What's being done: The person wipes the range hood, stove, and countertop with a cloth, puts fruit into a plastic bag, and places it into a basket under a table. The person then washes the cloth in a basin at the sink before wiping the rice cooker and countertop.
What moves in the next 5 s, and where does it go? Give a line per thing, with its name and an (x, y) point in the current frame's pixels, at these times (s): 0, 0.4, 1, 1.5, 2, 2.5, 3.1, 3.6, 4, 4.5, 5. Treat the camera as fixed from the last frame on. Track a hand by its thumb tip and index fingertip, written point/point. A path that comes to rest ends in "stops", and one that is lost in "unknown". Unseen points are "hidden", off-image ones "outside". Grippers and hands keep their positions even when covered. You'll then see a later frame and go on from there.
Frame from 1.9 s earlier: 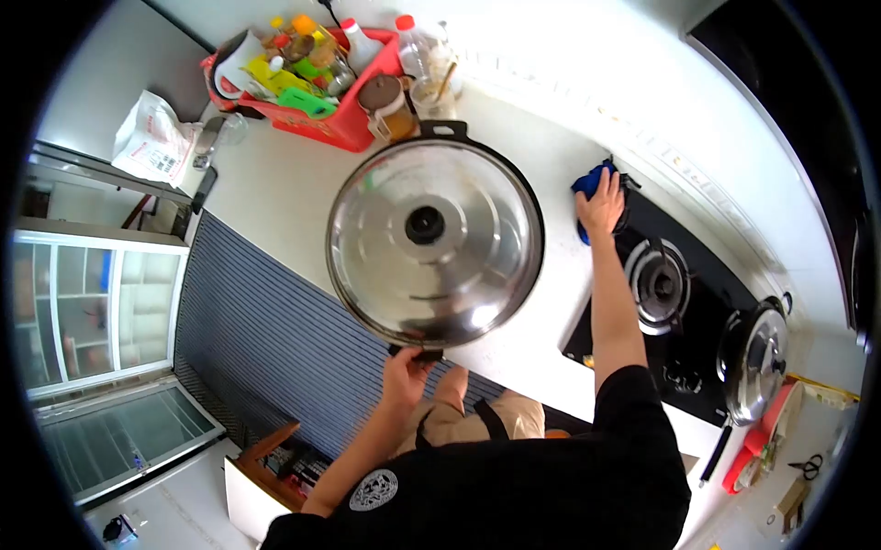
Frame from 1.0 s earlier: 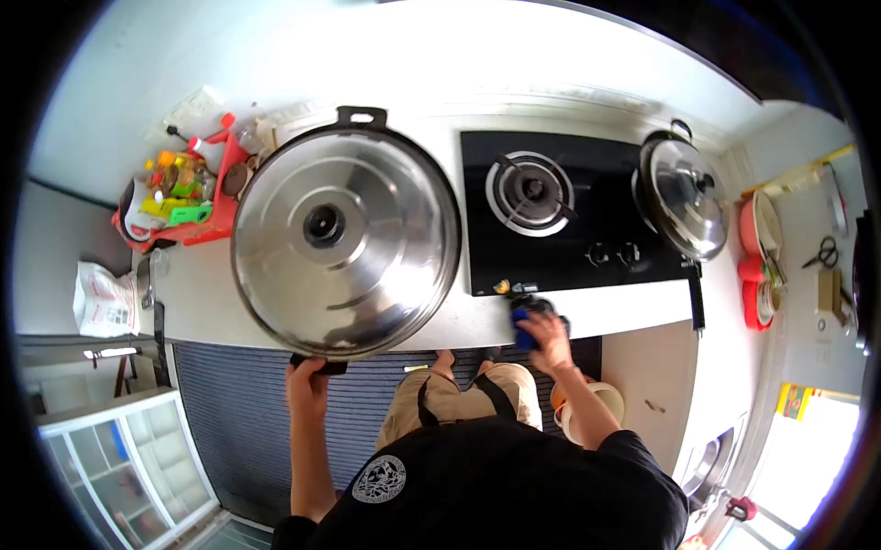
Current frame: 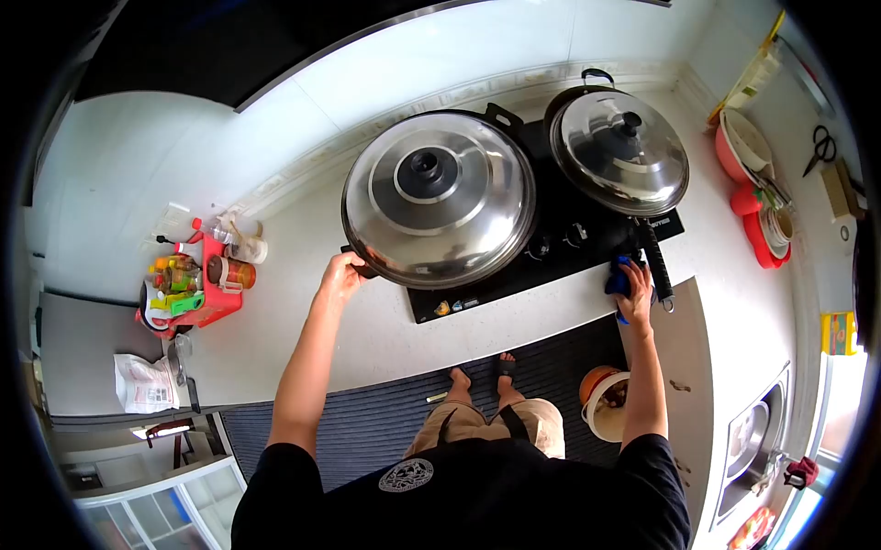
blue and black cloth: (622, 280) (570, 293) (670, 266) (571, 294) (623, 266) (470, 323) (465, 310) (384, 333) (363, 207) (283, 230) (316, 221)
left hand: (359, 259)/(369, 252) (355, 243)/(367, 241) (356, 392)/(342, 380) (374, 387)/(352, 374) (373, 389)/(349, 372) (373, 390)/(348, 371) (361, 391)/(347, 372) (266, 360)/(256, 351) stops
right hand: (618, 294)/(622, 264) (552, 312)/(567, 286) (671, 261)/(668, 248) (563, 296)/(569, 277) (622, 240)/(628, 224) (470, 334)/(460, 320) (463, 323)/(459, 297) (387, 332)/(385, 309) (363, 203)/(359, 187) (285, 230)/(276, 219) (317, 226)/(308, 214)

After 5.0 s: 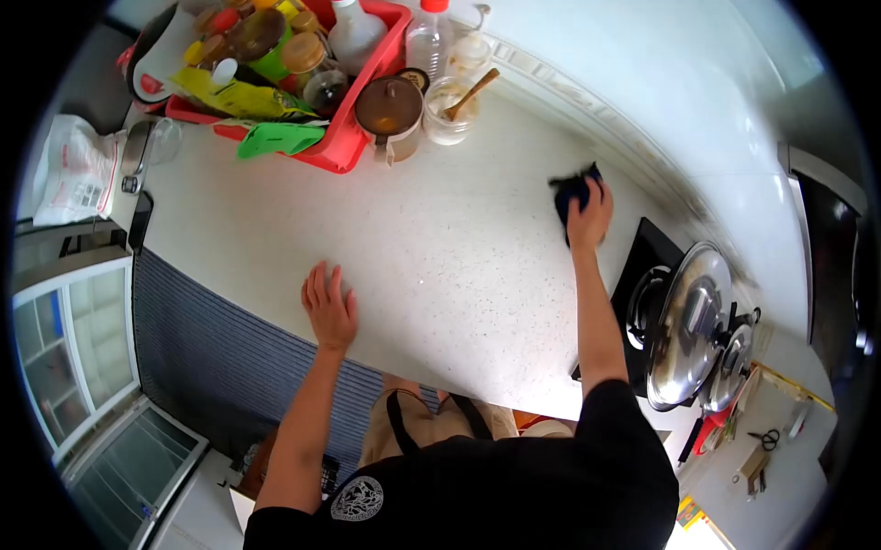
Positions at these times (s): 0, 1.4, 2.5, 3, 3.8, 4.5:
blue and black cloth: (577, 197) (339, 222) (348, 331) (569, 419) (260, 279) (457, 369)
left hand: (351, 293)/(337, 269) (290, 348)/(286, 331) (287, 345)/(275, 322) (295, 328)/(288, 301) (232, 330)/(228, 313) (381, 376)/(399, 353)
right hand: (570, 201)/(578, 180) (332, 230)/(326, 206) (348, 343)/(340, 323) (570, 416)/(578, 407) (251, 292)/(242, 278) (441, 380)/(445, 369)

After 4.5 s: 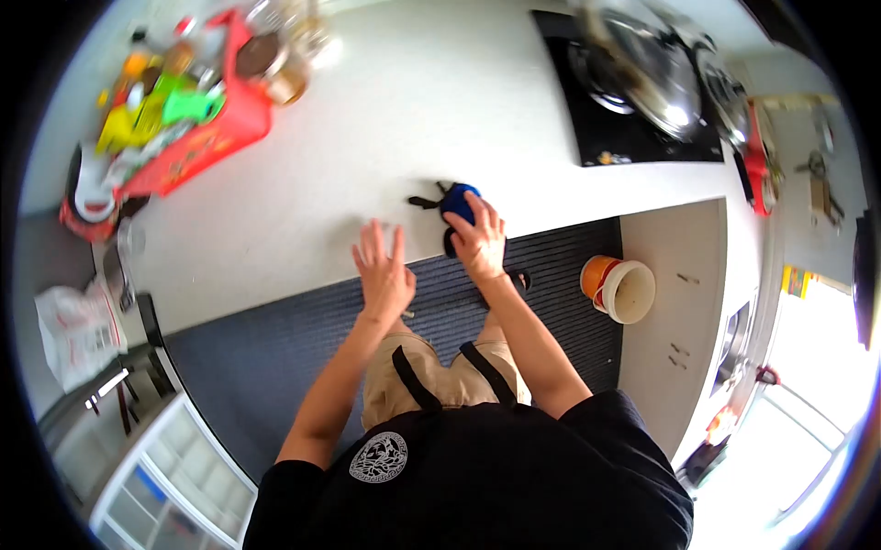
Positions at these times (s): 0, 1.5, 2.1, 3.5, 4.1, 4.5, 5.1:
blue and black cloth: (461, 212) (737, 256) (735, 287) (731, 288) (625, 294) (492, 260) (497, 254)
cleaver with yellow handle: hidden hidden hidden (804, 251) (495, 358) (295, 358) (290, 322)
left hand: (401, 268)/(396, 228) (610, 240)/(592, 235) (742, 227)/(742, 218) (788, 291)/(781, 289) (518, 432)/(514, 414) (330, 429)/(338, 418) (319, 378)/(329, 392)
right hand: (457, 235)/(449, 216) (734, 257)/(741, 252) (730, 287)/(737, 281) (730, 288)/(736, 282) (631, 281)/(627, 264) (499, 251)/(487, 228) (502, 238)/(493, 217)

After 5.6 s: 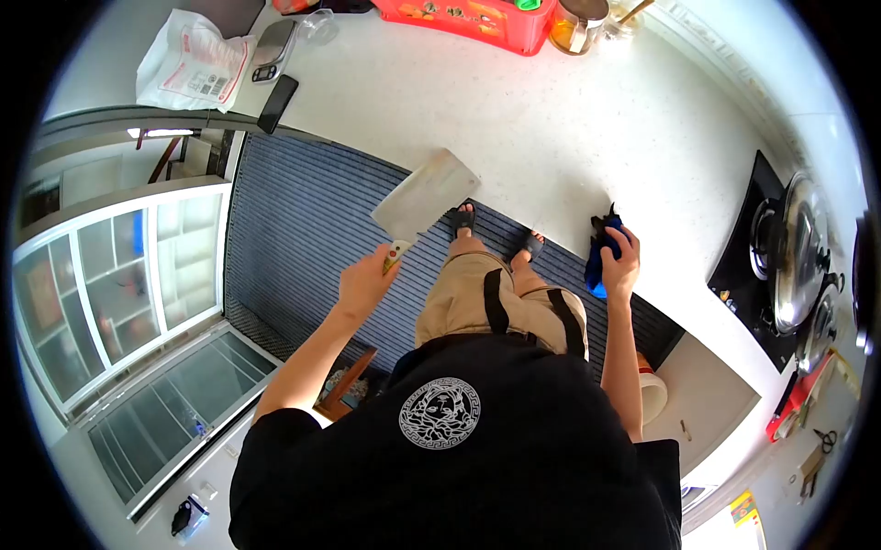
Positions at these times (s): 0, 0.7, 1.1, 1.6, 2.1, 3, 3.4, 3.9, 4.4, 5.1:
blue and black cloth: (604, 253) (599, 236) (598, 233) (599, 232) (598, 233) (563, 216) (526, 164) (568, 196) (509, 150) (507, 205)
cleaver with yellow handle: (424, 201) (383, 175) (401, 164) (368, 141) (388, 140) (451, 155) (451, 159) (385, 142) (438, 159) (398, 110)
left hand: (403, 263)/(391, 252) (357, 230)/(347, 221) (354, 208)/(347, 196) (310, 175)/(308, 163) (322, 162)/(323, 151) (383, 176)/(383, 161) (384, 184)/(381, 173) (331, 198)/(329, 191) (365, 193)/(360, 186) (357, 177)/(346, 176)
right hand: (607, 250)/(608, 230) (596, 236)/(598, 221) (596, 236)/(598, 220) (597, 235)/(598, 220) (597, 235)/(598, 220) (568, 215)/(574, 194) (512, 171)/(516, 146) (584, 197)/(606, 176) (513, 137)/(524, 116) (522, 201)/(530, 182)

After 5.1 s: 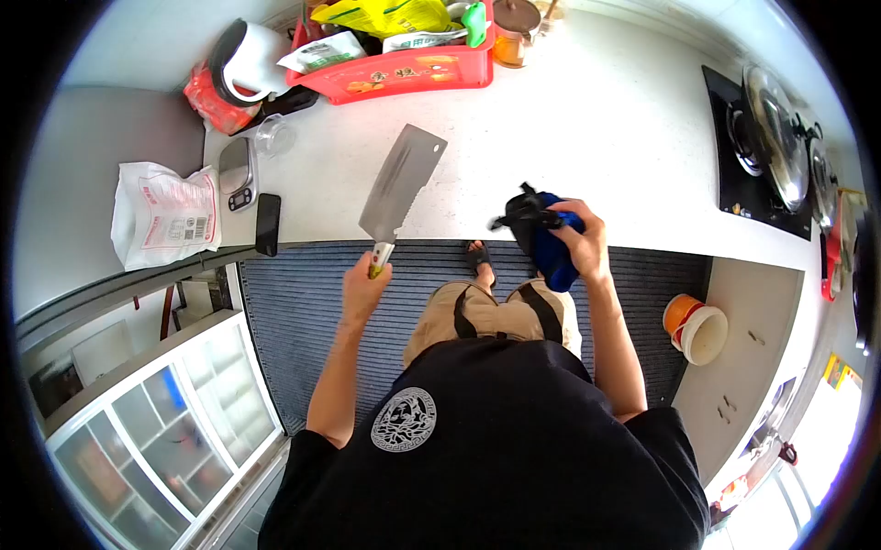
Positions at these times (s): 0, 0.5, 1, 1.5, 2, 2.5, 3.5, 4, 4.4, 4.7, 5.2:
blue and black cloth: (545, 235) (638, 195) (471, 176) (351, 198) (583, 215) (747, 243) (802, 341) (778, 385) (785, 380) (794, 372) (801, 365)
cleaver with yellow handle: (401, 188) (334, 245) (298, 293) (303, 322) (434, 279) (679, 287) (785, 323) (785, 374) (811, 368) (848, 327) (851, 238)
left hand: (392, 267)/(380, 269) (355, 312)/(353, 314) (337, 347)/(337, 349) (348, 373)/(349, 376) (460, 346)/(457, 346) (655, 348)/(652, 349) (763, 347)/(761, 347) (758, 393)/(756, 395) (788, 378)/(785, 379) (831, 325)/(828, 323) (841, 231)/(839, 228)
right hand: (556, 225)/(555, 206) (636, 201)/(649, 183) (438, 184)/(456, 157) (336, 219)/(327, 215) (566, 233)/(563, 235) (738, 249)/(737, 249) (800, 336)/(801, 334) (780, 380)/(779, 379) (787, 376)/(788, 373) (796, 368)/(798, 364) (802, 362)/(804, 359)

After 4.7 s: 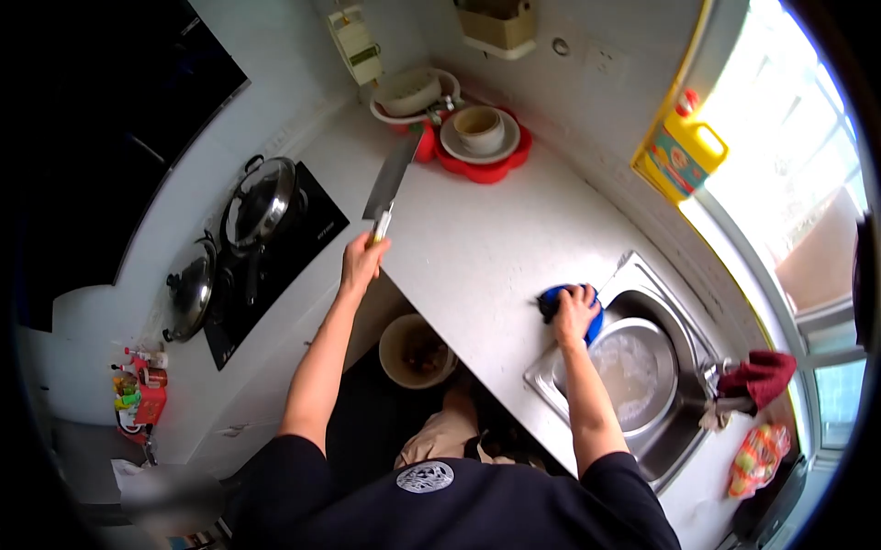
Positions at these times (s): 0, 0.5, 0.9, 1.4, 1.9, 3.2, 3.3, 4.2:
blue and black cloth: (571, 312) (599, 270) (527, 304) (633, 244) (703, 332) (625, 493) (641, 509) outside
cleaver with yellow handle: (392, 179) (396, 93) (408, 100) (408, 100) (408, 100) (408, 100) (408, 100) hidden
left hand: (389, 239)/(382, 248) (393, 115)/(388, 119) (377, 112)/(367, 106) (489, 323)/(477, 289) (503, 341)/(483, 306) (490, 336)/(486, 302) (494, 332)/(486, 303) (698, 524)/(714, 517)
right hand: (566, 304)/(563, 296) (595, 266)/(596, 257) (513, 306)/(517, 286) (621, 241)/(625, 226) (700, 314)/(706, 311) (607, 494)/(612, 490) (626, 507)/(632, 504) outside

